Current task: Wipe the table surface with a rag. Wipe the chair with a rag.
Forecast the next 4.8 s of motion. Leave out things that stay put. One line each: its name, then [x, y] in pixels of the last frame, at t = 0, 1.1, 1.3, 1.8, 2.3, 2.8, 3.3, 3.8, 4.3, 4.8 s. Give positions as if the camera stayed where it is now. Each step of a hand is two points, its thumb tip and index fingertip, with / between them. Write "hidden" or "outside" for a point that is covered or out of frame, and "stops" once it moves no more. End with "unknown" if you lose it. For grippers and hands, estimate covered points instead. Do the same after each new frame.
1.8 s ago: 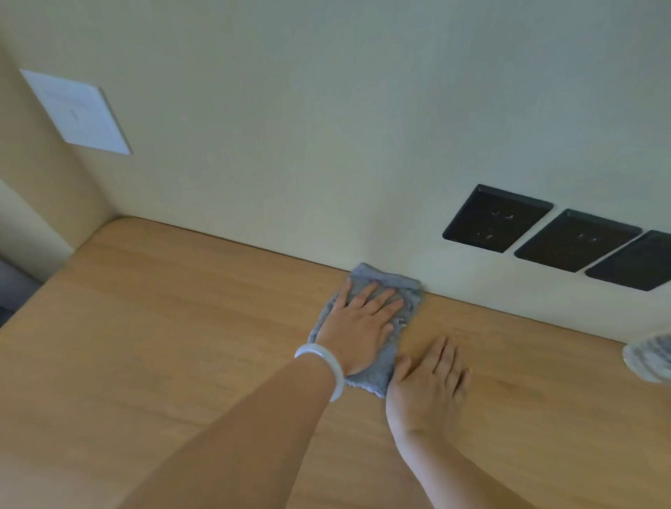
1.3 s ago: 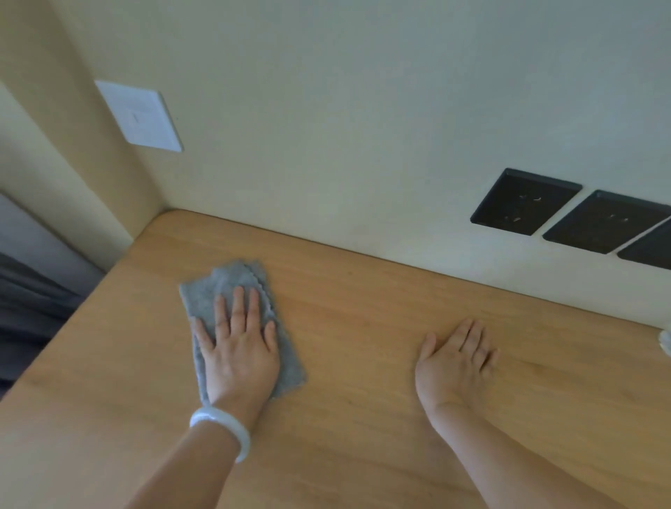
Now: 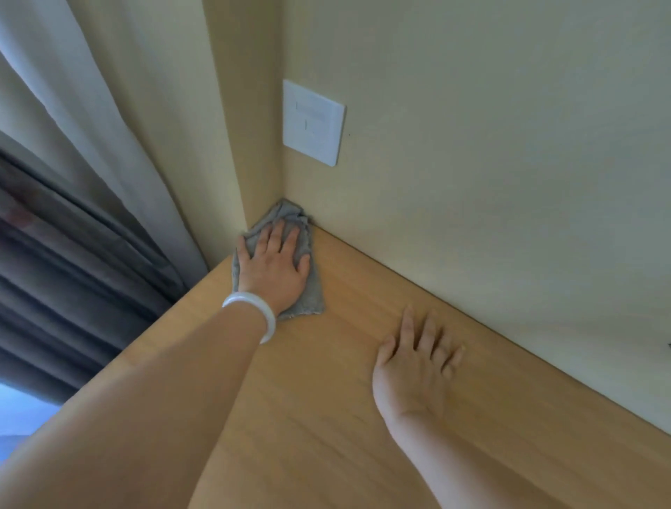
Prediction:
gray cleaning rag: [279, 259] [303, 444] [208, 398] outside outside outside outside outside hidden hidden
left hand: [305, 253]/[294, 226] [343, 453]/[332, 392] [240, 390]/[230, 341] outside/[38, 495] outside/[249, 477] outside/[158, 481] outside/[158, 482] outside unknown
right hand: [395, 336]/[418, 305] [353, 362]/[378, 329] [327, 370]/[365, 336] [327, 372]/[366, 339] [344, 395]/[363, 358] outside outside outside unknown

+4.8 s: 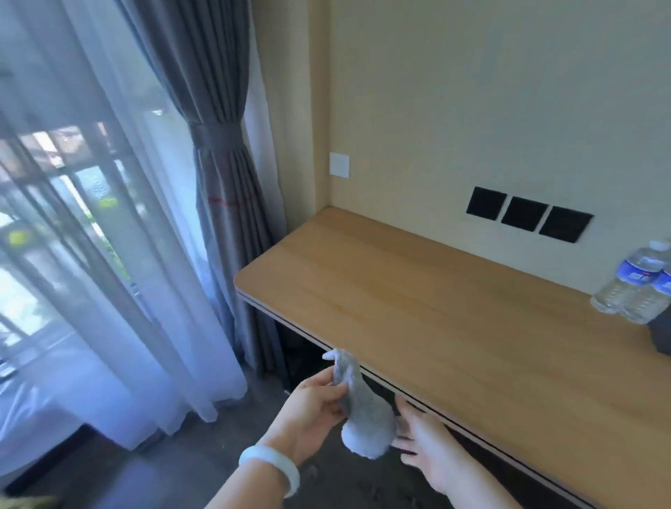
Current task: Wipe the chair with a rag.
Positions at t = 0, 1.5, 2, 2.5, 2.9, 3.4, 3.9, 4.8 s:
gray cleaning rag: [363, 411] outside outside outside outside outside outside outside
left hand: [353, 391]/[360, 378] outside outside outside outside outside outside outside
right hand: [393, 394]/[379, 419] outside outside outside outside outside outside outside

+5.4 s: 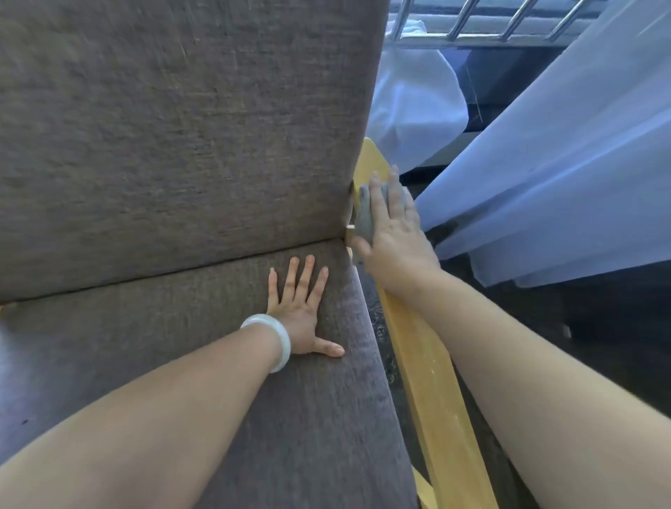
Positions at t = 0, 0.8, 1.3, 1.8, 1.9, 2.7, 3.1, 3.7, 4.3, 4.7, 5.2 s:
gray cleaning rag: [382, 220] [441, 413] [482, 493] outside outside outside [459, 466] [395, 267] [366, 176] [378, 219] [365, 193]
left hand: [346, 352]/[322, 264] [393, 418]/[335, 318] [394, 423]/[342, 330] [392, 423]/[342, 329] [396, 429]/[343, 330] [396, 426]/[343, 331] [376, 421]/[349, 321] [346, 365]/[318, 277] [344, 366]/[318, 279] [330, 361]/[324, 269] [324, 359]/[326, 264]
right hand: [358, 234]/[379, 172] [405, 440]/[440, 374] [452, 508]/[444, 432] outside/[465, 454] outside outside/[472, 468] [424, 481]/[464, 417] [363, 277]/[406, 225] [367, 160]/[364, 123] [364, 236]/[386, 173] [351, 217]/[359, 146]

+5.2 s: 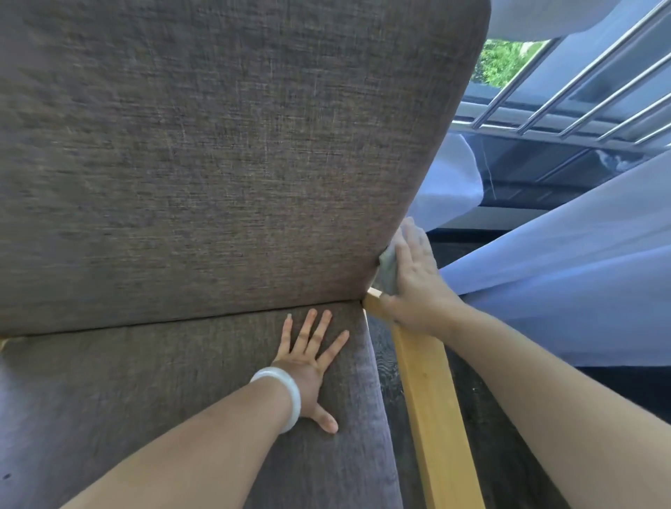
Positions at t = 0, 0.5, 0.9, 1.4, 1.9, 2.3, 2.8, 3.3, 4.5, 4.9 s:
gray cleaning rag: [394, 268] [413, 317] [412, 299] [448, 448] outside [446, 443] outside outside [393, 250] [405, 292]
left hand: [333, 431]/[344, 327] [336, 431]/[344, 327] outside/[358, 394] outside/[360, 393] outside/[361, 394] [386, 500]/[361, 405] outside/[366, 435] outside/[370, 441] [353, 457]/[343, 351] [353, 460]/[344, 352]
right hand: [378, 289]/[393, 223] [390, 339]/[421, 282] [378, 299]/[435, 263] [410, 433]/[464, 394] outside [405, 438]/[466, 398] outside outside [373, 262]/[396, 207] [384, 313]/[407, 255]

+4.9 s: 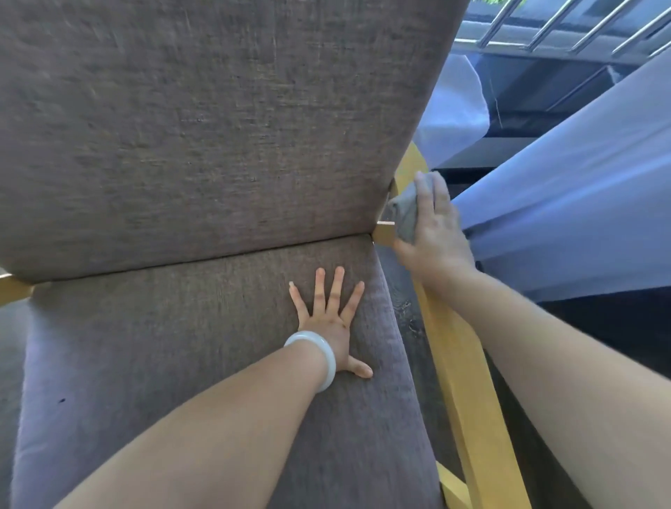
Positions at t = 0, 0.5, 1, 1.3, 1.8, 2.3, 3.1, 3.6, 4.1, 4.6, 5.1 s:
gray cleaning rag: [415, 213] [464, 383] [462, 423] outside outside outside outside outside outside outside outside
left hand: [372, 372]/[358, 280] [349, 404]/[340, 338] outside/[254, 447] outside outside outside outside outside outside outside outside
right hand: [396, 235]/[416, 175] [431, 397]/[483, 345] [475, 449]/[480, 399] outside/[285, 495] outside outside outside outside outside outside outside

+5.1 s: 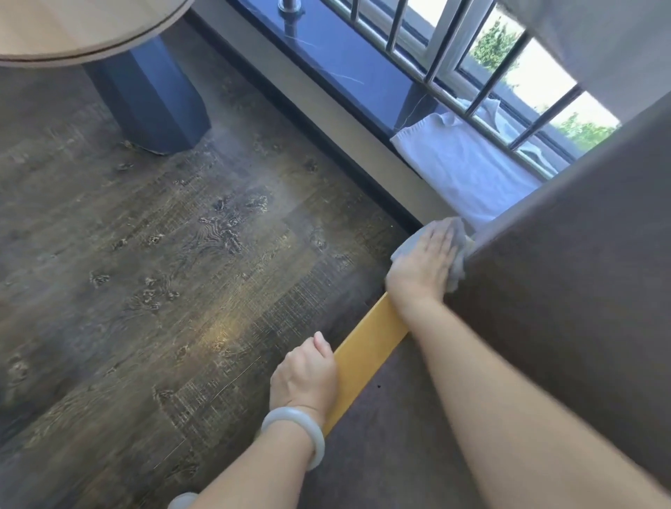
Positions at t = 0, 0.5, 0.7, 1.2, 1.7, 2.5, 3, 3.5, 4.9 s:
gray cleaning rag: [432, 254] [446, 258] [438, 259] [433, 257] [401, 296] [434, 257] [411, 279] [344, 357] [338, 367]
left hand: [312, 333]/[321, 354] [309, 333]/[322, 359] [309, 333]/[321, 357] [309, 334]/[321, 362] [310, 335]/[321, 360] [309, 334]/[319, 360] [302, 352]/[312, 375] [252, 410]/[263, 436] [253, 410]/[263, 428]
right hand: [411, 257]/[446, 224] [416, 263]/[440, 227] [411, 266]/[436, 227] [403, 259]/[430, 230] [370, 313]/[420, 289] [397, 274]/[419, 234] [374, 297]/[398, 255] [307, 361]/[337, 321] [332, 378]/[341, 337]

